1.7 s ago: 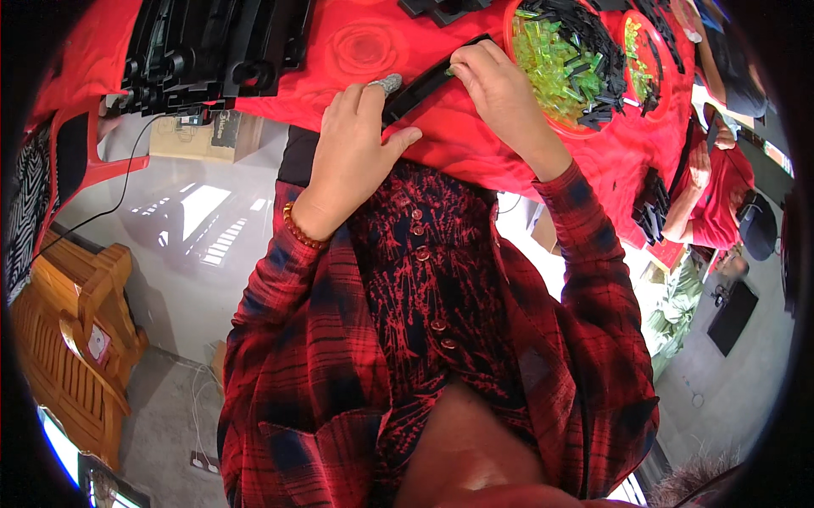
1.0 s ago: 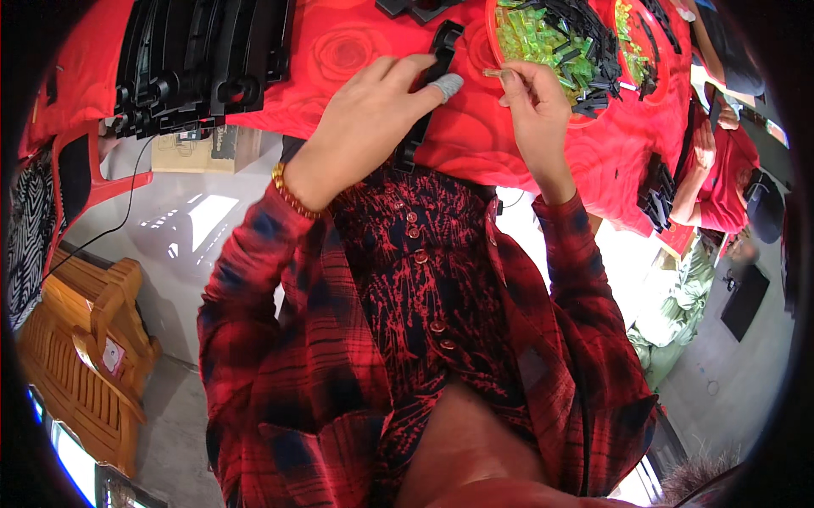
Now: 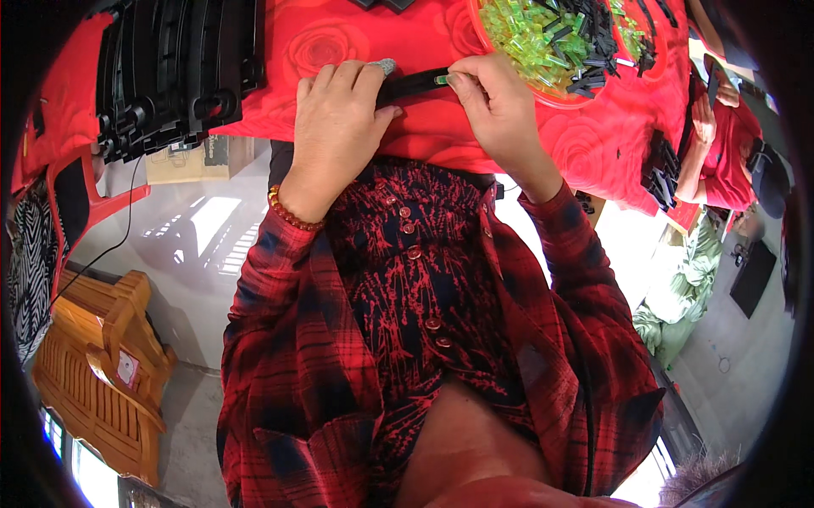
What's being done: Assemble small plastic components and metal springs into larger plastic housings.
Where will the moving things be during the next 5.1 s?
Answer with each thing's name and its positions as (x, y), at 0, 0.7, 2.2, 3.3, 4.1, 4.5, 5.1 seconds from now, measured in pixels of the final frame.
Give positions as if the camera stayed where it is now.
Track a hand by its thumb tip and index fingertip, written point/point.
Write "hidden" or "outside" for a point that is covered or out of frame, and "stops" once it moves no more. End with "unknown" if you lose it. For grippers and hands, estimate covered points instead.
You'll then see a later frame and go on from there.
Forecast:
long black plastic housing: (407, 86) (399, 87) (403, 85) (419, 107) (430, 110) (405, 94) (399, 93)
small translucent green plastic piece: (443, 80) (433, 75) (463, 72) (443, 60) (538, 55) (446, 90) (433, 93)
left hand: (391, 107)/(383, 70) (375, 111)/(364, 81) (366, 92)/(374, 61) (414, 160)/(395, 128) (396, 103)/(424, 82) (381, 108)/(368, 83) (384, 109)/(371, 83)
right hand: (454, 80)/(456, 72) (439, 75)/(447, 69) (476, 70)/(474, 65) (461, 57)/(456, 54) (539, 63)/(532, 57) (460, 91)/(462, 86) (442, 94)/(445, 90)

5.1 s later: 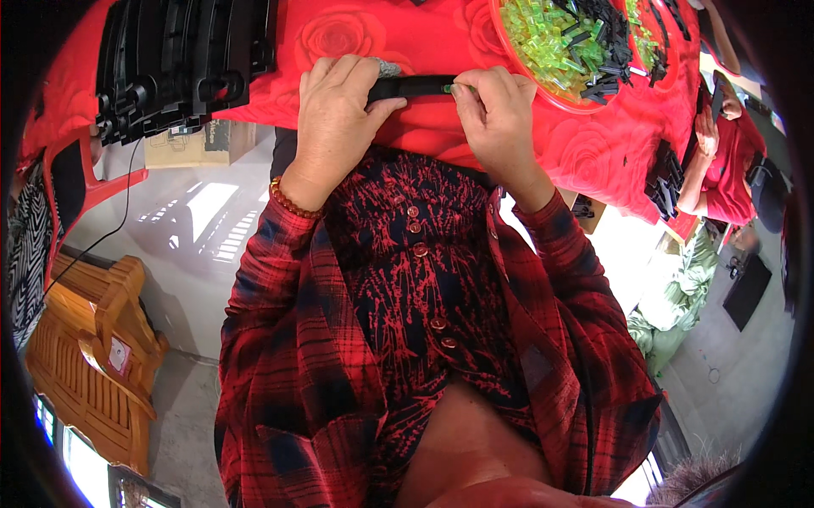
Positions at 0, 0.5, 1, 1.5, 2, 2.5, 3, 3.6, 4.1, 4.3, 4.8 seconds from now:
long black plastic housing: (413, 86) (411, 89) (409, 85) (412, 87) (410, 88) (423, 80) (406, 79) (466, 122) (457, 115) (451, 108) (449, 113)
small translucent green plastic piece: (448, 89) (445, 91) (444, 87) (446, 86) (445, 86) (507, 66) (569, 65) hidden hidden hidden hidden
left hand: (396, 102)/(385, 74) (398, 103)/(380, 81) (399, 100)/(384, 76) (397, 101)/(391, 73) (400, 102)/(379, 81) (394, 96)/(387, 68) (375, 114)/(347, 86) (423, 130)/(445, 125) (422, 118)/(461, 130) (412, 112)/(453, 125) (421, 112)/(448, 119)
right hand: (457, 91)/(460, 87) (450, 92)/(453, 88) (450, 91)/(455, 84) (452, 89)/(456, 83) (447, 88)/(452, 83) (521, 71)/(519, 63) (565, 62)/(567, 50) (543, 65)/(535, 37) (534, 87)/(542, 38) (508, 120)/(527, 80) (458, 146)/(467, 98)

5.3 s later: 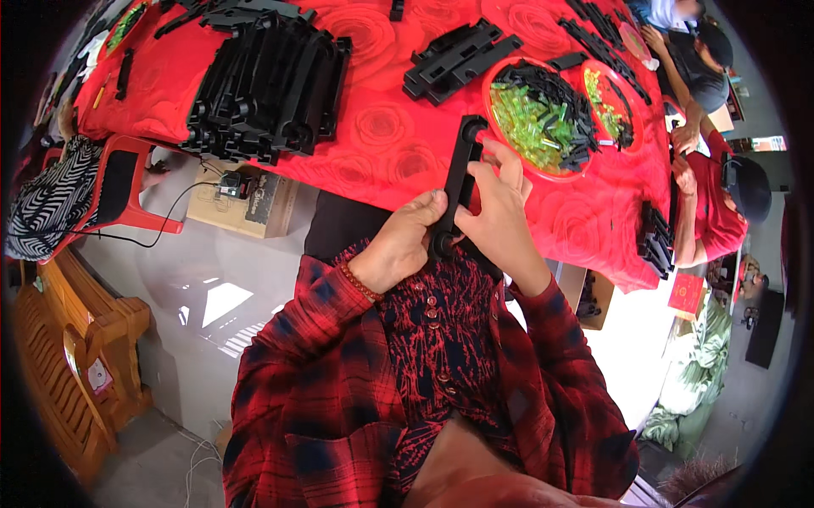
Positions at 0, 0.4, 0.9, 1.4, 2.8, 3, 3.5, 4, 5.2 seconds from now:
long black plastic housing: (458, 182) (457, 178) (459, 183) (430, 147) (437, 161) (438, 163) (446, 171) (451, 174) (435, 114)
left hand: (439, 190)/(455, 195) (439, 188)/(453, 194) (441, 188)/(454, 195) (407, 159)/(435, 163) (411, 161)/(445, 165) (413, 163)/(445, 168) (425, 176)/(447, 183) (426, 181)/(439, 184) (404, 118)/(410, 119)
right hand: (460, 204)/(469, 171) (455, 201)/(468, 173) (455, 202)/(473, 169) (483, 175)/(477, 147) (485, 173)/(478, 154) (479, 175)/(476, 155) (450, 193)/(459, 154) (445, 189)/(464, 156) (425, 126)/(438, 98)

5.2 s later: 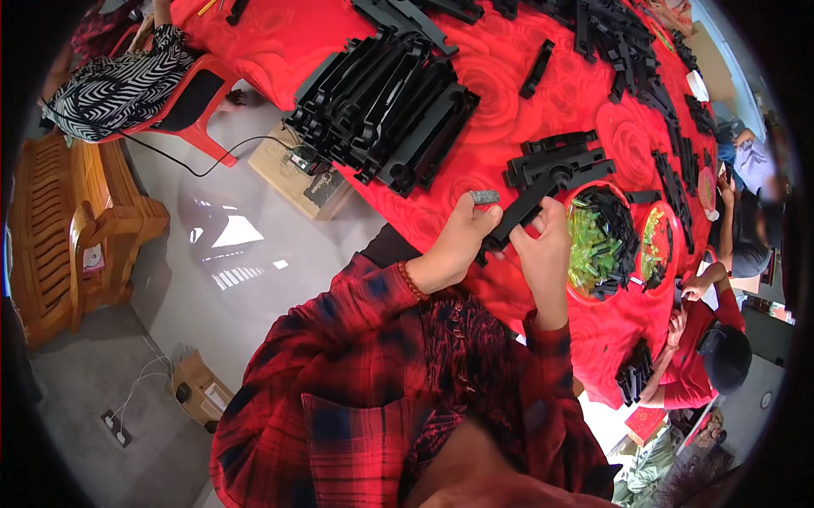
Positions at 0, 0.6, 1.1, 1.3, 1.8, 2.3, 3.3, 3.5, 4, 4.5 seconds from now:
long black plastic housing: (519, 212) (515, 210) (502, 201) (478, 156) (421, 129) (419, 124) hidden hidden hidden hidden
long black plastic housing: hidden hidden hidden hidden hidden hidden (555, 160) (555, 161) (545, 144) (555, 129)
left hand: (494, 205)/(497, 203) (494, 202)/(496, 201) (482, 200)/(486, 193) (439, 191)/(431, 163) (354, 165)/(345, 150) (355, 168)/(346, 152) (538, 143)/(531, 130) (534, 148)/(528, 134) (526, 143)/(521, 128) (554, 143)/(540, 120)
right hand: (507, 219)/(527, 198) (507, 217)/(527, 196) (497, 207)/(519, 181) (469, 177)/(492, 145) (419, 130)/(439, 110) (410, 131)/(429, 104) (507, 236)/(517, 220) (515, 215)/(532, 204) (535, 191)/(549, 186) (524, 221)/(547, 204)

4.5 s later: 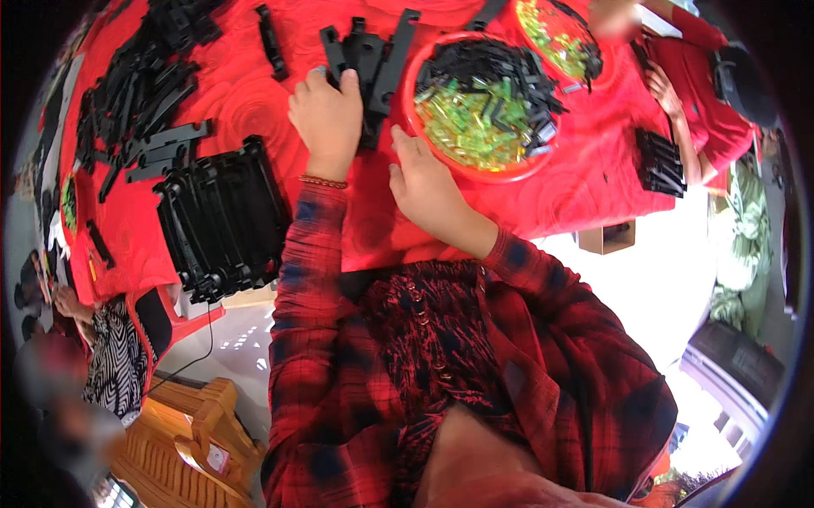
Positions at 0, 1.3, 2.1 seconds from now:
long black plastic housing: (336, 63) (406, 204) (393, 199)
left hand: (349, 74)/(320, 71) (397, 225)/(381, 220) (386, 224)/(370, 209)
right hand: (397, 168)/(402, 130) (443, 310)/(416, 305) (456, 388)/(436, 408)

